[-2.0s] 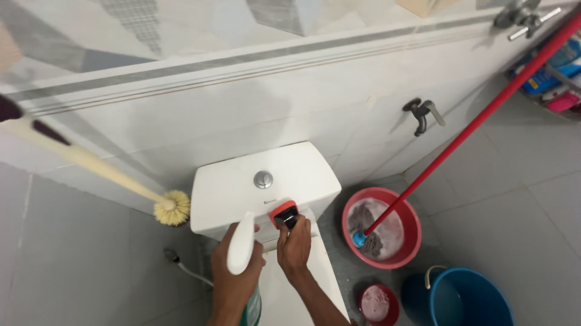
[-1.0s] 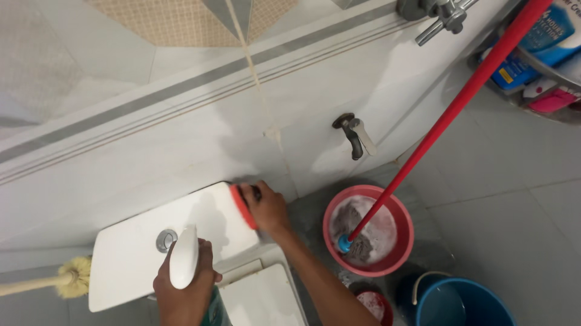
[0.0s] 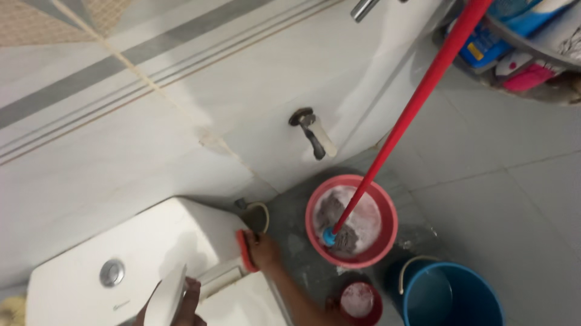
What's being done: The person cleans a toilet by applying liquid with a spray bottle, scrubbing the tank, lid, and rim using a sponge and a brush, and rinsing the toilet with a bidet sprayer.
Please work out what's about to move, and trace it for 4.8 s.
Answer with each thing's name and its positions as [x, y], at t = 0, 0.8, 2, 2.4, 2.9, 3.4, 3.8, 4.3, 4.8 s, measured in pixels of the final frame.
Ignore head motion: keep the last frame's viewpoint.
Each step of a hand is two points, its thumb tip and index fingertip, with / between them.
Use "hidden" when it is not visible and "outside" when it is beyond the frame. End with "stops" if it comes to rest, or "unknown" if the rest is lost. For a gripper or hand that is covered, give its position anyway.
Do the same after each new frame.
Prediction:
green spray bottle with white trigger head: [166, 304] [203, 311] outside outside outside hidden hidden outside outside
red scrubbing sponge with black handle: [247, 250] [251, 245] [257, 260] [238, 313] [229, 315] stops
grey scrub brush with green and white bristles: hidden hidden hidden hidden hidden hidden hidden [191, 316] [257, 254]
left hand: [192, 282]/[187, 279] [224, 295]/[221, 290] outside outside outside unknown
right hand: [248, 228]/[253, 238] [245, 219]/[251, 228] [252, 280]/[249, 270] [226, 325]/[228, 313] unknown

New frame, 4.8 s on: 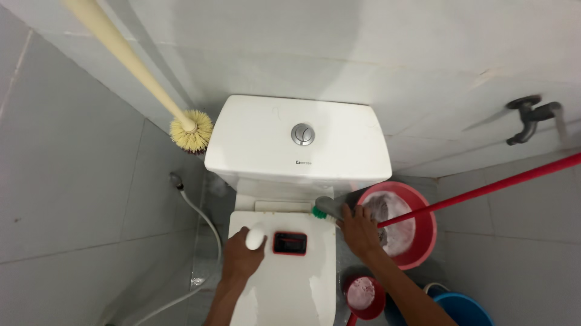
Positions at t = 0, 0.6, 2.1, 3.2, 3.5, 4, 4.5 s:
green spray bottle with white trigger head: [251, 246] [269, 261] [244, 264] [226, 267] [234, 269] [232, 267] [276, 274]
grey scrub brush with green and white bristles: [336, 211] [329, 215] [287, 216] [268, 204] [262, 204] [303, 205] [325, 219]
left hand: [265, 236]/[254, 235] [281, 257]/[274, 248] [258, 256]/[253, 244] [239, 264]/[234, 247] [247, 264]/[241, 247] [244, 264]/[241, 251] [285, 269]/[278, 247]
right hand: [337, 222]/[345, 205] [333, 227]/[332, 210] [298, 226]/[290, 208] [283, 216]/[265, 204] [274, 214]/[259, 205] [324, 219]/[306, 203] [336, 231]/[324, 212]

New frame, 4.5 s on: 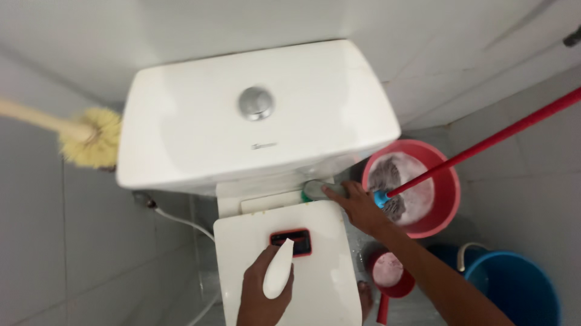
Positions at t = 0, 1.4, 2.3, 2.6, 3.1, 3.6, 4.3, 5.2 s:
green spray bottle with white trigger head: [277, 275] [304, 254] [320, 272] [316, 281] outside outside outside outside
grey scrub brush with green and white bristles: [327, 192] [330, 239] [327, 288] [326, 238] outside outside outside outside
left hand: [287, 265]/[274, 241] [322, 253]/[312, 236] [336, 263]/[329, 259] [332, 268]/[323, 265] outside outside outside outside
right hand: [342, 203]/[324, 185] [330, 248]/[329, 235] [333, 291]/[335, 274] [331, 250]/[337, 233] outside/[395, 319] outside outside outside

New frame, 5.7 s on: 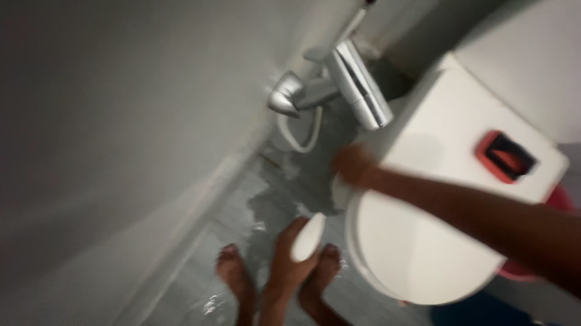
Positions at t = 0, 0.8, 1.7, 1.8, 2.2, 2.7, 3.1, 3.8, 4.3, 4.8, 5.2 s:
green spray bottle with white trigger head: [305, 244] [289, 267] [283, 285] [282, 286] [310, 256] [353, 181] [386, 144] [392, 128] [407, 120] [434, 112] [437, 123]
grey scrub brush with green and white bristles: [349, 216] [359, 231] [338, 163] [357, 140] [335, 188] [420, 82] [439, 93] [446, 110] [504, 182] [491, 190] [456, 148]
left hand: [318, 245]/[314, 227] [309, 257]/[307, 242] [307, 270]/[298, 245] [304, 280]/[301, 258] [322, 255]/[318, 230] [371, 184]/[372, 163] [400, 145]/[403, 128] [407, 130]/[408, 118] [422, 123]/[428, 112] [450, 116]/[460, 104] [452, 123]/[461, 111]
right hand: [342, 172]/[342, 163] [349, 256]/[350, 245] [330, 165]/[345, 153] [345, 144]/[362, 140] [342, 202]/[337, 190] [421, 101]/[428, 79] [441, 109]/[445, 88] [457, 137]/[449, 112] [510, 188]/[511, 175] [495, 188]/[490, 173] [442, 154]/[444, 158]

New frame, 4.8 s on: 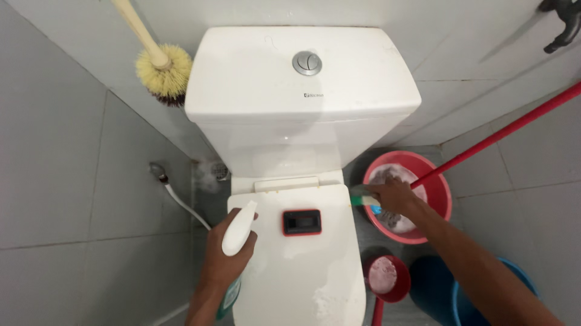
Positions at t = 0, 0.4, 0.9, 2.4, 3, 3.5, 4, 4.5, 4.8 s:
green spray bottle with white trigger head: [235, 249] [247, 251] [236, 251] [231, 254] [232, 253] [220, 245] [215, 242] [193, 245] [148, 175]
grey scrub brush with green and white bristles: [370, 196] [321, 181] [276, 179] [287, 182] [297, 179] [337, 172] [262, 40] [266, 8] hidden
left hand: [252, 236]/[254, 217] [261, 236]/[262, 217] [259, 233]/[255, 213] [245, 249]/[242, 227] [244, 246]/[241, 224] [231, 237]/[222, 211] [229, 232]/[227, 208] [205, 243]/[207, 215] [134, 177]/[138, 110]
right hand: [371, 193]/[360, 181] [315, 196]/[320, 195] [295, 188]/[272, 182] [310, 188]/[282, 186] [323, 188]/[293, 185] [363, 184]/[333, 175] [303, 72]/[271, 20] [310, 38]/outside unknown

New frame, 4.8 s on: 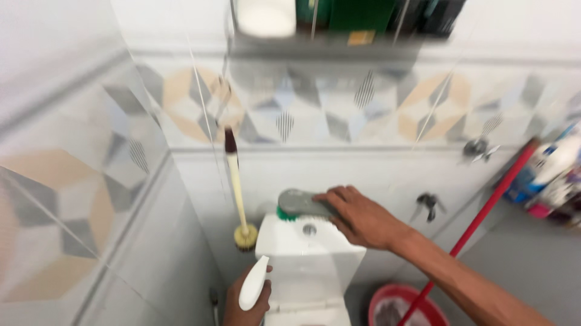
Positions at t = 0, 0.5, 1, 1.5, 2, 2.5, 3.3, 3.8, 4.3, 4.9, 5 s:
green spray bottle with white trigger head: [252, 290] [315, 317] outside outside outside outside outside stops
red scrubbing sponge with black handle: outside outside outside outside outside outside outside [323, 303] [297, 308] [311, 236] [312, 227]
grey scrub brush with green and white bristles: [310, 206] [381, 273] outside outside outside outside stops
left hand: [270, 284]/[271, 267] [352, 298]/[353, 283] outside outside outside outside outside outside outside [283, 306]/[288, 302] [281, 306]/[286, 302]
right hand: [332, 221]/[316, 196] [409, 308]/[398, 271] outside outside outside outside outside [323, 300]/[327, 298] [296, 311]/[296, 301] [313, 236]/[325, 238] [312, 226]/[323, 229]

